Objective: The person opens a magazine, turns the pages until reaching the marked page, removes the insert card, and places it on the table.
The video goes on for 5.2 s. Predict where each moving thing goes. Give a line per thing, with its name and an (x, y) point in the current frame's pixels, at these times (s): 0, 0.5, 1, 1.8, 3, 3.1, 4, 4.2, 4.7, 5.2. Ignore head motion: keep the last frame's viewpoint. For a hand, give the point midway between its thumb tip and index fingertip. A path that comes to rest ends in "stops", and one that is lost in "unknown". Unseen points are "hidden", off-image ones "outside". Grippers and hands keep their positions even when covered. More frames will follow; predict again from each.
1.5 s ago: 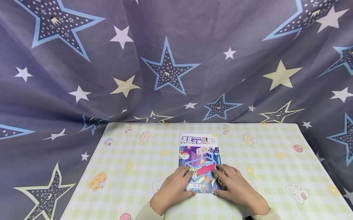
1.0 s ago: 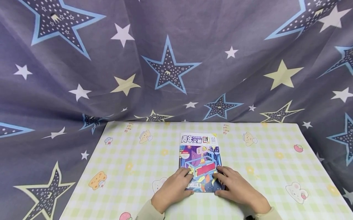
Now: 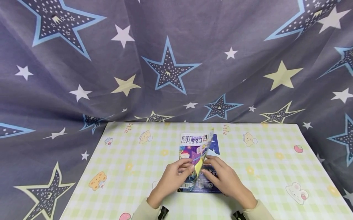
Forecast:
colorful magazine: (200, 162) (197, 162) (185, 160) (179, 162) stops
left hand: (190, 163) (180, 162) (141, 168) (127, 181) (170, 162) (175, 161) (171, 165) (157, 166) (133, 173) (130, 176)
right hand: (198, 166) (192, 169) (204, 178) (210, 183) (200, 170) (197, 170) (194, 170) (200, 178) (204, 183) (206, 184)

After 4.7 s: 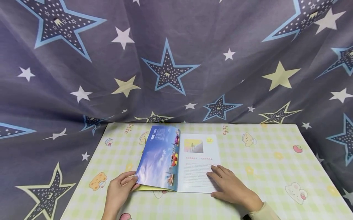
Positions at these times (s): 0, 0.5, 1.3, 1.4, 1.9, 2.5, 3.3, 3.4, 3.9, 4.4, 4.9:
left hand: (133, 173) (130, 177) (134, 171) (138, 169) (164, 162) (182, 166) (150, 168) (144, 170) (131, 176) (130, 176) (137, 172)
right hand: (204, 183) (205, 184) (212, 170) (210, 169) (199, 169) (193, 172) (202, 182) (203, 183) (204, 184) (209, 172) (207, 165)

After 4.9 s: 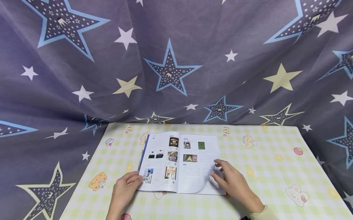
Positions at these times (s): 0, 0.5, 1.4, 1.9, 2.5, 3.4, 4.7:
left hand: (137, 173) (170, 165) (159, 167) (135, 172) (132, 173) (150, 164) (170, 168)
right hand: (207, 166) (199, 175) (196, 178) (202, 183) (206, 181) (205, 166) (195, 171)

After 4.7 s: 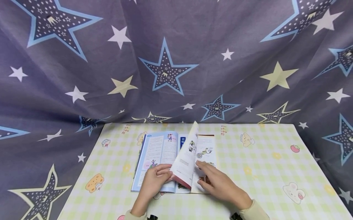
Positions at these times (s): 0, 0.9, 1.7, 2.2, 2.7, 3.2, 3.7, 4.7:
left hand: (168, 168) (130, 177) (133, 172) (152, 166) (172, 167) (167, 169) (138, 172) (130, 171)
right hand: (192, 171) (200, 183) (209, 170) (197, 170) (188, 172) (188, 171) (194, 183) (203, 174)

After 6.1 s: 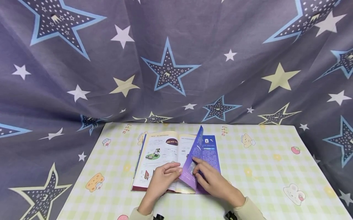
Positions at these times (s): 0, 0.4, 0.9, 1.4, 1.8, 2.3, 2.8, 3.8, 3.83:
left hand: (176, 166) (174, 169) (142, 170) (129, 173) (127, 174) (135, 171) (158, 165) (175, 168) (173, 168)
right hand: (190, 173) (189, 173) (193, 182) (195, 184) (200, 181) (210, 165) (200, 165) (189, 167) (190, 167)

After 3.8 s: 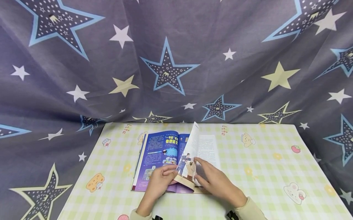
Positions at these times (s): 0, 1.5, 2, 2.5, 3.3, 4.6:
left hand: (173, 168) (134, 171) (157, 168) (174, 167) (182, 168) (132, 173)
right hand: (190, 167) (207, 173) (203, 165) (196, 166) (190, 170) (197, 183)

